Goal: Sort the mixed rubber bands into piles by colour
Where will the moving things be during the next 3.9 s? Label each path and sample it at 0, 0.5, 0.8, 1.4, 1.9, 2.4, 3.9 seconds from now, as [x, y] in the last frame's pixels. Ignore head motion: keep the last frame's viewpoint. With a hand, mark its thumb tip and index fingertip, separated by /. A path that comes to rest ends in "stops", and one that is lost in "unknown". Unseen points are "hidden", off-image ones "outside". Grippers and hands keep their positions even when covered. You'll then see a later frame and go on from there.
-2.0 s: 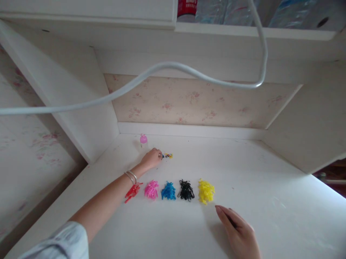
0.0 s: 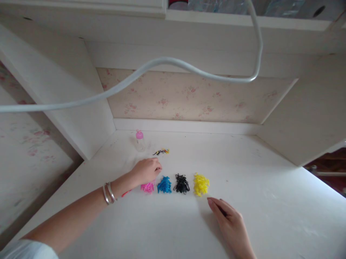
yellow rubber band: hidden [166, 152] [166, 152] [165, 152] [178, 157] hidden hidden
right hand: [210, 203]/[206, 202] [198, 188]/[197, 193] [172, 158]/[171, 159] [167, 151]/[167, 155] [182, 156]/[181, 158] [207, 178]/[204, 180] [217, 186]/[213, 188]

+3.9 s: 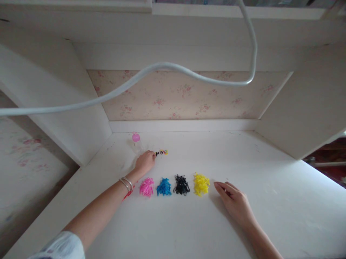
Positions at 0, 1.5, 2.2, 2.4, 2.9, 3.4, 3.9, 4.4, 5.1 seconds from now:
black rubber band: [156, 154] [158, 158] [155, 159] [156, 159] [156, 156] [159, 155] [158, 155] [173, 167] hidden
left hand: [156, 158]/[155, 154] [162, 184]/[163, 188] [134, 213]/[122, 231] [136, 215]/[124, 233] [137, 215]/[126, 233] [138, 215]/[126, 232] [138, 216]/[127, 232] [139, 218]/[127, 234] [145, 192]/[140, 204]
right hand: [217, 185]/[214, 187] [216, 183]/[214, 185] [159, 161]/[161, 162] [158, 159]/[161, 160] [158, 157]/[161, 157] [162, 155]/[161, 156] [161, 155]/[161, 158] [181, 166]/[180, 169] [210, 175]/[207, 178]

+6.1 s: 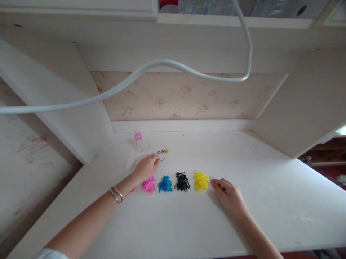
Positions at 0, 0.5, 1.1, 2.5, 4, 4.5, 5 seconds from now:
black rubber band: [162, 159] [180, 173] hidden hidden hidden hidden hidden
black rubber band: [158, 153] [158, 153] [158, 153] [177, 165] hidden hidden hidden
black rubber band: hidden hidden hidden [159, 152] [181, 171] stops
left hand: [159, 161]/[160, 162] [179, 172]/[178, 176] [146, 197]/[147, 202] [143, 210]/[145, 215] [179, 170]/[181, 171] [179, 167]/[182, 168] [178, 171]/[183, 174]
right hand: [213, 183]/[210, 184] [214, 182]/[211, 184] [198, 169]/[196, 171] [178, 165]/[176, 168] [214, 172]/[210, 173] stops

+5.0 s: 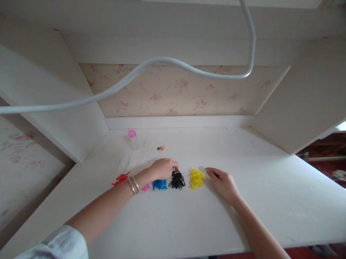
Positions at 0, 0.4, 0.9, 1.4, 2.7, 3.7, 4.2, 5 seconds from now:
black rubber band: hidden hidden hidden hidden [158, 151] [157, 149] [159, 150] [170, 168]
left hand: [173, 169]/[178, 172] [164, 159]/[164, 157] [158, 150]/[157, 148] [156, 150]/[156, 147] [160, 174]/[160, 181] [133, 210]/[136, 219] [134, 211]/[136, 219] [136, 212]/[138, 220]
right hand: [209, 170]/[205, 171] [209, 170]/[205, 171] [208, 170]/[205, 170] [209, 170]/[204, 171] [208, 170]/[205, 170] [160, 150]/[161, 151] [163, 150]/[162, 152] [177, 167]/[176, 170]

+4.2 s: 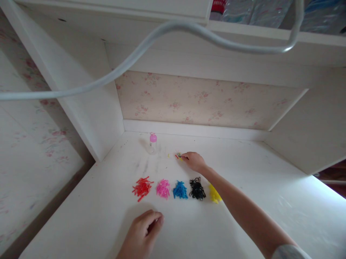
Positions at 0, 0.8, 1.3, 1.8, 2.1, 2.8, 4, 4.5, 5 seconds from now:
black rubber band: [182, 157] [198, 177] hidden hidden hidden hidden hidden hidden hidden
yellow rubber band: [168, 155] [168, 155] [168, 155] [168, 155] [169, 154] [217, 184] hidden hidden hidden
yellow rubber band: hidden [182, 159] [182, 159] [182, 159] [182, 159] [182, 159] [183, 158] [186, 158] [213, 173]
left hand: [164, 218]/[164, 228] [166, 220]/[167, 228] [171, 198]/[169, 208] [171, 160]/[168, 157] [172, 158]/[169, 154] [218, 182]/[217, 185] [159, 211]/[158, 217] [160, 213]/[161, 219] [163, 215]/[163, 222]
right hand: [183, 157]/[181, 159] [200, 176]/[197, 179] [224, 175]/[220, 175] [230, 178]/[225, 178] [230, 178]/[225, 178] [230, 178]/[225, 178] [184, 161]/[184, 161] [188, 159]/[188, 163] [215, 173]/[211, 174]

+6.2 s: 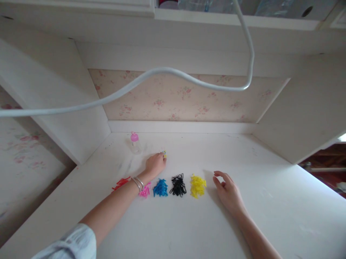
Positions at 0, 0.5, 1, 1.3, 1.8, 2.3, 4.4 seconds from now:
yellow rubber band: [165, 157] [178, 163] [197, 178] hidden hidden hidden hidden
left hand: [165, 161]/[163, 158] [179, 165]/[179, 165] [196, 176]/[196, 182] [171, 184]/[174, 188] [139, 215]/[137, 228] [137, 218]/[138, 229] unknown
right hand: [215, 178]/[214, 175] [215, 177]/[213, 175] [215, 178]/[213, 175] [213, 177]/[212, 175] [176, 162]/[175, 162] [165, 156]/[166, 158] [210, 177]/[206, 179]

